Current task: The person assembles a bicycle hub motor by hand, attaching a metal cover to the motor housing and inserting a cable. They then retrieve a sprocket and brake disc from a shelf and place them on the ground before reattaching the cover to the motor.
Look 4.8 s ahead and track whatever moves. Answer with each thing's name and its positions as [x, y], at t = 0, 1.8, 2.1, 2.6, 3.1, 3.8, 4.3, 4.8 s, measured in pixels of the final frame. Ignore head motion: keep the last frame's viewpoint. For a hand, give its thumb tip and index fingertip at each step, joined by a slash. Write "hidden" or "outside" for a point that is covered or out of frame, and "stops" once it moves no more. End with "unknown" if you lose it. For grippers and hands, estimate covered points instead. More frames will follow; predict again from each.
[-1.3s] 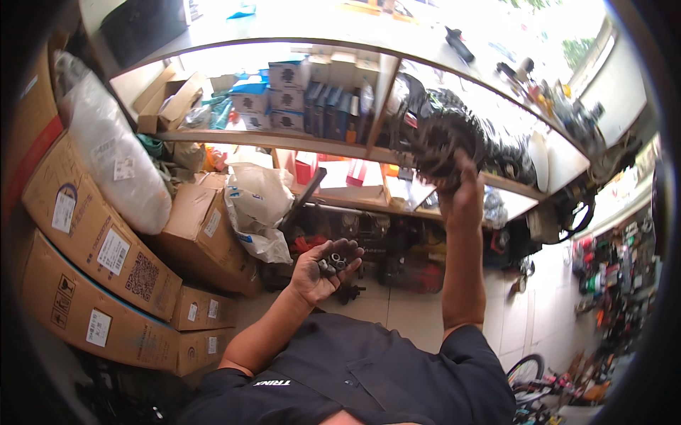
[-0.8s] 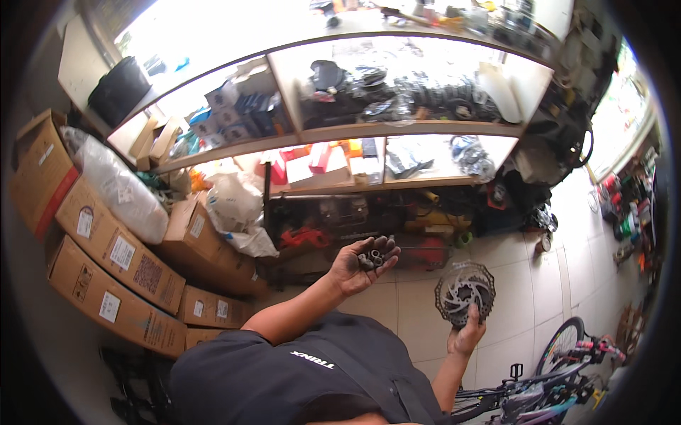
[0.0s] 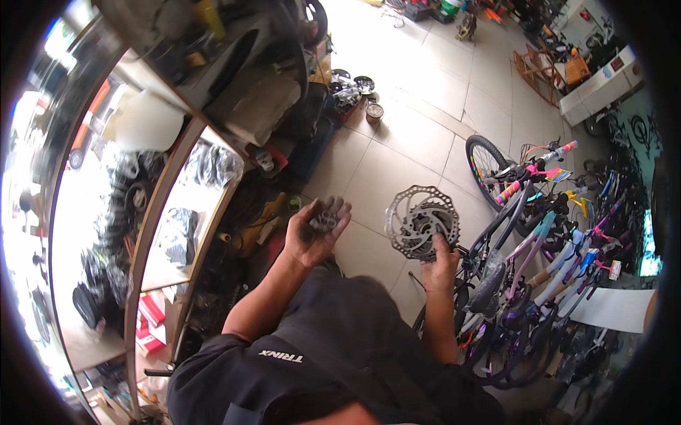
silver brake disc: [422, 220] [444, 37] [413, 1] outside outside outside [275, 5] [258, 16]
dark multi-gear sprocket: [425, 236] [447, 39] [416, 2] outside outside outside [277, 4] hidden
handful of metal nuts, washers and screws: [323, 221] outside outside outside outside outside [231, 1] [205, 25]
left hand: [317, 202]/[329, 203] outside outside outside outside outside [226, 3]/[225, 1] [199, 28]/[201, 26]
right hand: [436, 237]/[437, 224] [448, 34]/[447, 38] outside/[416, 2] outside/[393, 1] outside outside [275, 2]/[277, 5] [258, 15]/[261, 17]

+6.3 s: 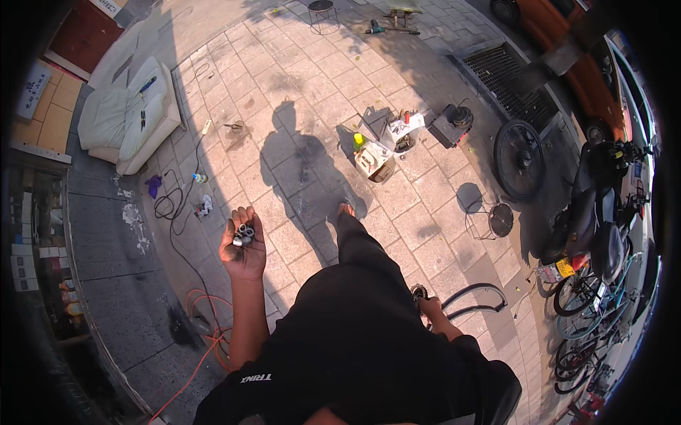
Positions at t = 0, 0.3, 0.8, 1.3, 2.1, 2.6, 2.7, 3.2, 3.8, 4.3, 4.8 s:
silver brake disc: [419, 295] [402, 179] [376, 151] [393, 88] [432, 56] [453, 49] [454, 51] [442, 75] stops
dark multi-gear sprocket: hidden [408, 176] [382, 149] [397, 87] [436, 56] [456, 48] [456, 49] [446, 69] [435, 68] [429, 60] [434, 53]
handful of metal nuts, washers and screws: [243, 236] [230, 123] [269, 12] outside outside [494, 3] [493, 7] [486, 25] [481, 22] [480, 20] [458, 44]
left hand: [232, 220]/[242, 220] [221, 109]/[229, 105] [268, 3]/outside outside outside [496, 5]/[499, 6] [496, 11]/[499, 12] [490, 25]/[493, 29] [487, 26]/[489, 26] [488, 26]/[489, 26] [462, 50]/[458, 52]
right hand: [424, 299]/[431, 305] [406, 179]/[413, 184] [381, 151]/[386, 163] [393, 89]/[395, 101] [434, 58]/[428, 65] [451, 49]/[447, 54] [451, 50]/[447, 56] [436, 71]/[443, 75] [427, 68]/[430, 73] [420, 58]/[424, 63] [431, 54]/[430, 58]

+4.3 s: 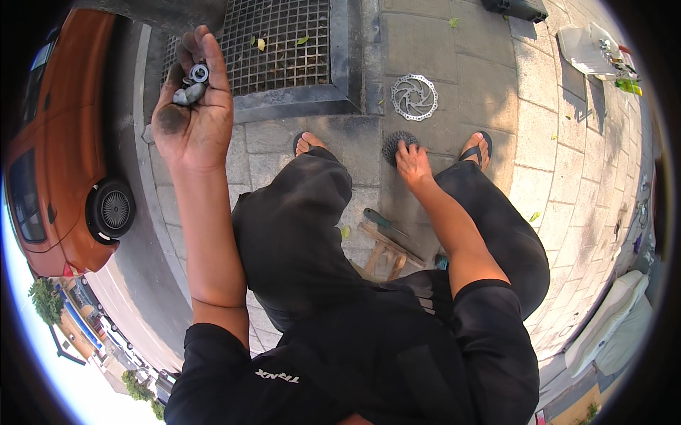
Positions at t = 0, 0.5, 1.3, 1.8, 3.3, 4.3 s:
handful of metal nuts, washers and screws: [193, 85] [324, 120] [355, 136] stops
black hub motor with cable: outside outside outside outside outside [455, 20]
left hand: [177, 67]/[180, 45] [322, 98]/[336, 104] [341, 125]/[348, 132] [341, 117]/[348, 121] [330, 87]/[334, 90] [462, 25]/[440, 22]
right hand: [405, 167]/[402, 153] [393, 156]/[400, 150] [371, 139]/[371, 129] [479, 50]/[481, 57] outside/[535, 3] [449, 38]/[472, 25]

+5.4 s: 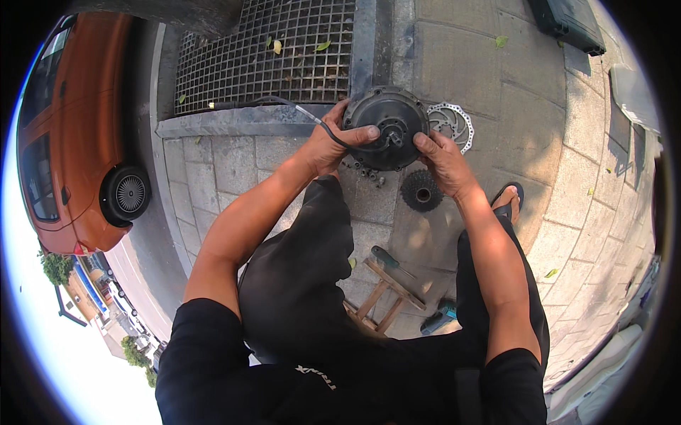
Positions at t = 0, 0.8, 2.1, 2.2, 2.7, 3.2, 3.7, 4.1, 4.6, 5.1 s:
black hub motor with cable: [385, 129] [334, 107] [338, 109] [336, 109] stops
small dark screw: hidden hidden hidden hidden hidden hidden [384, 153] [370, 93] stops
left hand: [376, 130]/[366, 100] [329, 108]/[332, 94] [334, 116]/[323, 92] [334, 116]/[322, 91] [335, 117]/[325, 93] [332, 113]/[326, 92] [336, 119]/[326, 96] [339, 124]/[322, 98] stops
right hand: [421, 133]/[409, 131] [372, 96]/[373, 99] [400, 124]/[407, 124] [404, 147]/[411, 145] [381, 165]/[383, 155] [372, 161]/[379, 157] [380, 156]/[387, 151] [372, 91]/[373, 89] [370, 92]/[376, 89] [367, 94]/[371, 87]

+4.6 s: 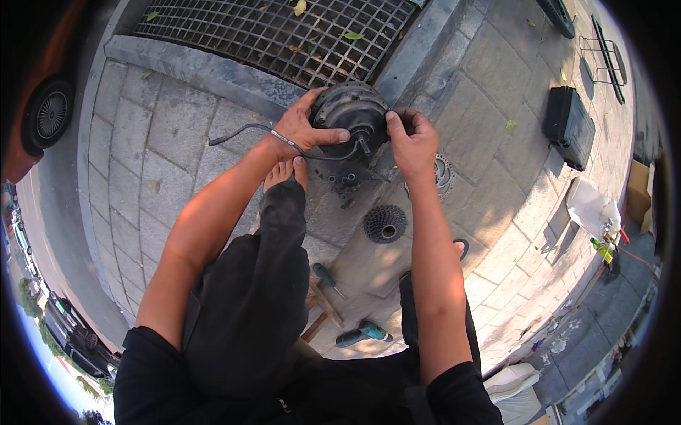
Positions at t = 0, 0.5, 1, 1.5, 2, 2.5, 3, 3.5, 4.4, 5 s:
small dark screw: [387, 112] [391, 117] [392, 112] [393, 113] [394, 114] [403, 120] [411, 125] hidden hidden hidden
left hand: [348, 136]/[329, 93] [350, 138]/[331, 93] [350, 139]/[330, 93] [352, 140]/[330, 93] [357, 143]/[334, 94] [355, 143]/[335, 89] [358, 135]/[345, 88] [356, 143]/[345, 84] stops
right hand: [389, 116]/[394, 114] [391, 120]/[398, 114] [394, 117]/[400, 115] [393, 113]/[401, 120] [396, 115]/[401, 124] [397, 111]/[403, 117] [412, 125]/[410, 132] [346, 159]/[356, 167] [303, 164]/[316, 149] [321, 174]/[328, 165]

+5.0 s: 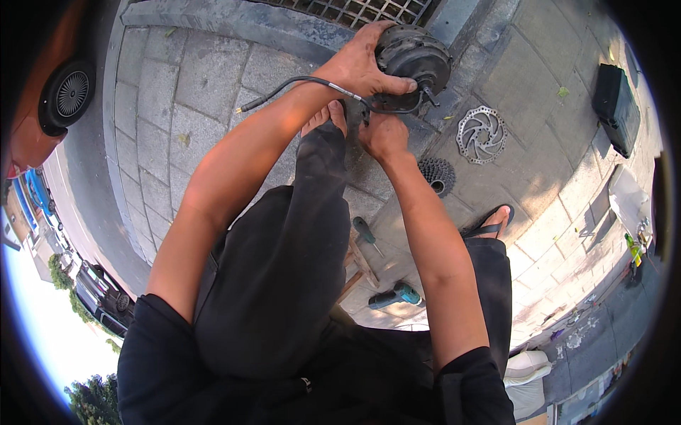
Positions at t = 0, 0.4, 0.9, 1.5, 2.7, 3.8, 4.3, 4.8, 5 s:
small dark screw: hidden hidden [430, 124] [423, 58] [425, 51] [426, 57] [429, 54] stops
right hand: [364, 123]/[372, 113] [354, 115]/[359, 109] [435, 123]/[430, 118] [430, 61]/[432, 56] stops

